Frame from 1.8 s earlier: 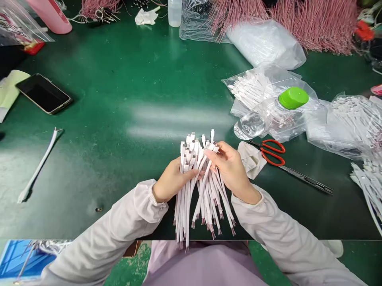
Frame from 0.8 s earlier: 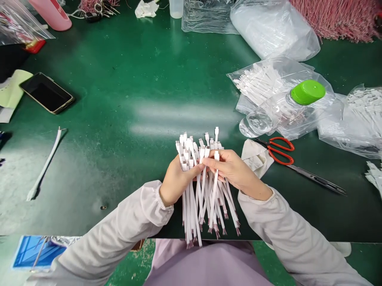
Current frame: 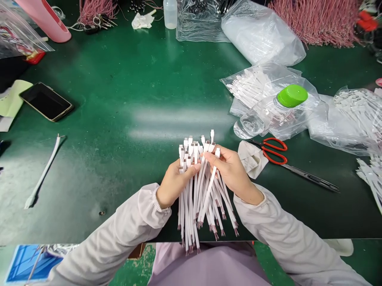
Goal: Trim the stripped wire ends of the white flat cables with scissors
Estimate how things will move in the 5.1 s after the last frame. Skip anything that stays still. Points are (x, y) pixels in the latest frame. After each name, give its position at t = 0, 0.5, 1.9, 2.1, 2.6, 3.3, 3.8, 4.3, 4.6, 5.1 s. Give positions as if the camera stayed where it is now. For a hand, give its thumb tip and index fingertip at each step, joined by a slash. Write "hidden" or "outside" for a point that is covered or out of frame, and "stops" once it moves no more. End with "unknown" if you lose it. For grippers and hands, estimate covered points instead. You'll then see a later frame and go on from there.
bundle of white flat cables: (190, 188) (189, 186) (192, 185) (191, 185) (193, 186) (189, 185) (191, 190) (173, 187) (167, 183) (170, 178)
large bunch of white flat cables: (214, 191) (218, 191) (217, 193) (217, 193) (216, 190) (215, 191) (217, 190) (220, 183) (221, 182) (222, 187)
left hand: (202, 163)/(201, 162) (206, 165)/(201, 169) (207, 173)/(201, 168) (210, 175)/(201, 172) (206, 177)/(203, 163) (204, 166)/(201, 163) (211, 178)/(203, 179) (191, 170)/(186, 185) (187, 161)/(178, 176) (188, 160)/(184, 146)
right hand: (206, 153)/(209, 160) (215, 144)/(209, 152) (200, 166)/(202, 167) (201, 161)/(203, 170) (208, 155)/(217, 161) (206, 156)/(211, 159) (217, 144)/(214, 152) (224, 142)/(226, 151) (225, 141)/(219, 150) (220, 144)/(222, 155)

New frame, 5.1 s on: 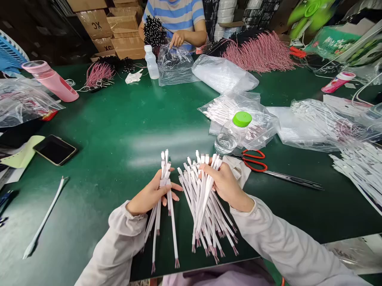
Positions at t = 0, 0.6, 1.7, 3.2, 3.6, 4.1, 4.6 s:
bundle of white flat cables: (162, 203) (171, 203) (166, 204) (168, 203) stops
white wiping cloth: (239, 170) (239, 170) (236, 173) (194, 178) (194, 178) (199, 173) (191, 176)
left hand: (176, 182)/(174, 170) (185, 180)/(182, 181) (180, 177)/(179, 188) (187, 187)/(182, 195) stops
right hand: (200, 164)/(204, 173) (194, 171)/(199, 181) (233, 172)/(239, 172) (188, 179)/(195, 185) (189, 179)/(197, 185) (192, 170)/(202, 178) (185, 176)/(193, 182)

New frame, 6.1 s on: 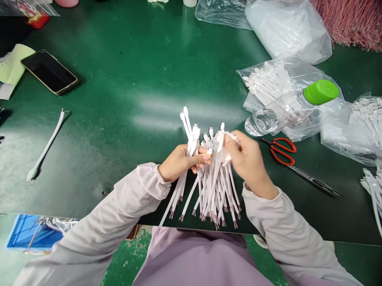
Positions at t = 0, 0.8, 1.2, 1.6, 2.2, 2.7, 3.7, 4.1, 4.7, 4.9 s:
bundle of white flat cables: (187, 164) (192, 168) (195, 172) (188, 170) (185, 166) (183, 162) (182, 165) (182, 165) (185, 166) (186, 165)
white wiping cloth: (224, 146) (261, 146) stops
left hand: (216, 158)/(211, 160) (216, 159)/(206, 166) (220, 165)/(210, 174) (212, 154)/(210, 159) (209, 144)/(205, 145) (210, 141)/(203, 148) (210, 157)/(205, 161) (212, 157)/(204, 163) (205, 138)/(209, 143) (206, 142)/(212, 144)
right hand: (227, 138)/(236, 151) (216, 145)/(211, 150) (233, 133)/(224, 130) (230, 134)/(230, 144) (220, 140)/(220, 149) (219, 141)/(214, 154) (219, 154)/(220, 161) (218, 154)/(222, 162) (210, 151)/(228, 162) (227, 139)/(231, 143)

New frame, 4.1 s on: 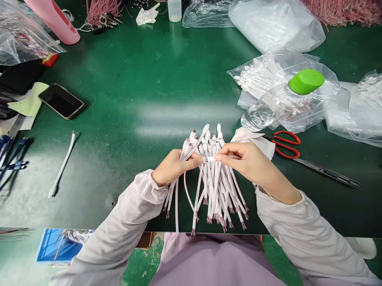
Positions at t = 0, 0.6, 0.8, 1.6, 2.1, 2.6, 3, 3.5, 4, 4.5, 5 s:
bundle of white flat cables: (181, 171) (184, 171) (184, 170) (183, 170) (185, 171) (185, 175) (186, 174) (187, 176) (188, 178) (185, 180) (185, 182)
white wiping cloth: (256, 142) (256, 142) (256, 142) (256, 142) (256, 142) (253, 143) (262, 148) (335, 113) (321, 87) (296, 116) (314, 89)
clear bottle with green cap: (281, 102) (281, 102) (281, 102) (281, 102) (281, 102) (281, 102) (281, 102) (281, 102) (276, 101) (342, 78) (270, 106)
left hand: (207, 160)/(201, 166) (198, 143)/(205, 146) (200, 146)/(208, 147) (197, 151)/(199, 144) (202, 147)/(205, 148) (201, 146)/(202, 152) (202, 148)/(203, 156) (208, 153)/(201, 159) (209, 157)/(205, 166) (206, 153)/(203, 168) (207, 154)/(199, 171)
right hand: (215, 156)/(220, 164) (206, 154)/(225, 163) (221, 141)/(227, 143) (219, 142)/(212, 143) (208, 155)/(202, 163) (262, 139)/(261, 141) (275, 140)/(279, 149) (358, 74)/(366, 72) (283, 94)/(309, 69) (328, 84)/(322, 93) (285, 92)/(307, 68)

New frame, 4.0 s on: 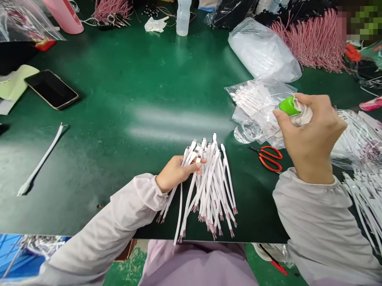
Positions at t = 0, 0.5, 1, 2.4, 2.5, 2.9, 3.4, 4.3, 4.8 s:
white wiping cloth: (302, 114) (280, 134) (296, 115) (217, 162) (217, 162) (213, 158) (213, 158) (256, 160) (256, 160)
clear bottle with green cap: (267, 120) (315, 109) (260, 124) stops
left hand: (206, 163)/(201, 173) (203, 159)/(199, 174) (205, 160)/(195, 176) (206, 164)/(198, 174) (205, 164)/(198, 174) (206, 164)/(198, 174) (210, 168)/(199, 176) (204, 158)/(202, 167) (202, 156)/(199, 157)
right hand: (272, 115)/(293, 98) (305, 112)/(301, 118) (275, 113)/(292, 97) (211, 156)/(209, 160) (210, 157)/(209, 161) (207, 156)/(208, 160) (207, 156)/(207, 161) (200, 155)/(197, 160) (202, 153)/(208, 160)

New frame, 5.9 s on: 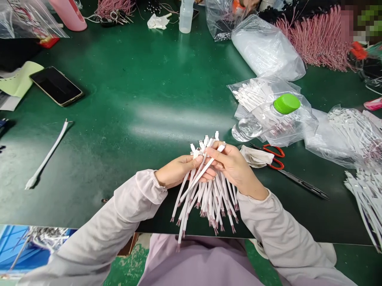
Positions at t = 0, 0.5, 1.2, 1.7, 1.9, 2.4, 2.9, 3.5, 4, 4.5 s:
bundle of white flat cables: (190, 181) (180, 172) (186, 175) (191, 172) (184, 174) (198, 163) (199, 167) (200, 164) (198, 172) (199, 176)
left hand: (209, 159)/(215, 169) (192, 154)/(185, 138) (208, 156)/(207, 160) (206, 155)/(210, 165) (204, 152)/(210, 157) (203, 158)/(202, 169) (204, 163)/(203, 172) (202, 158)/(204, 166) (205, 156)/(203, 154) (205, 156)/(203, 149)
right hand: (208, 149)/(214, 156) (211, 152)/(221, 157) (202, 153)/(198, 153) (216, 147)/(210, 150) (246, 134)/(239, 143) (214, 158)/(212, 165) (214, 164)/(215, 173) (215, 158)/(214, 167) (205, 155)/(210, 166) (202, 157)/(208, 166)

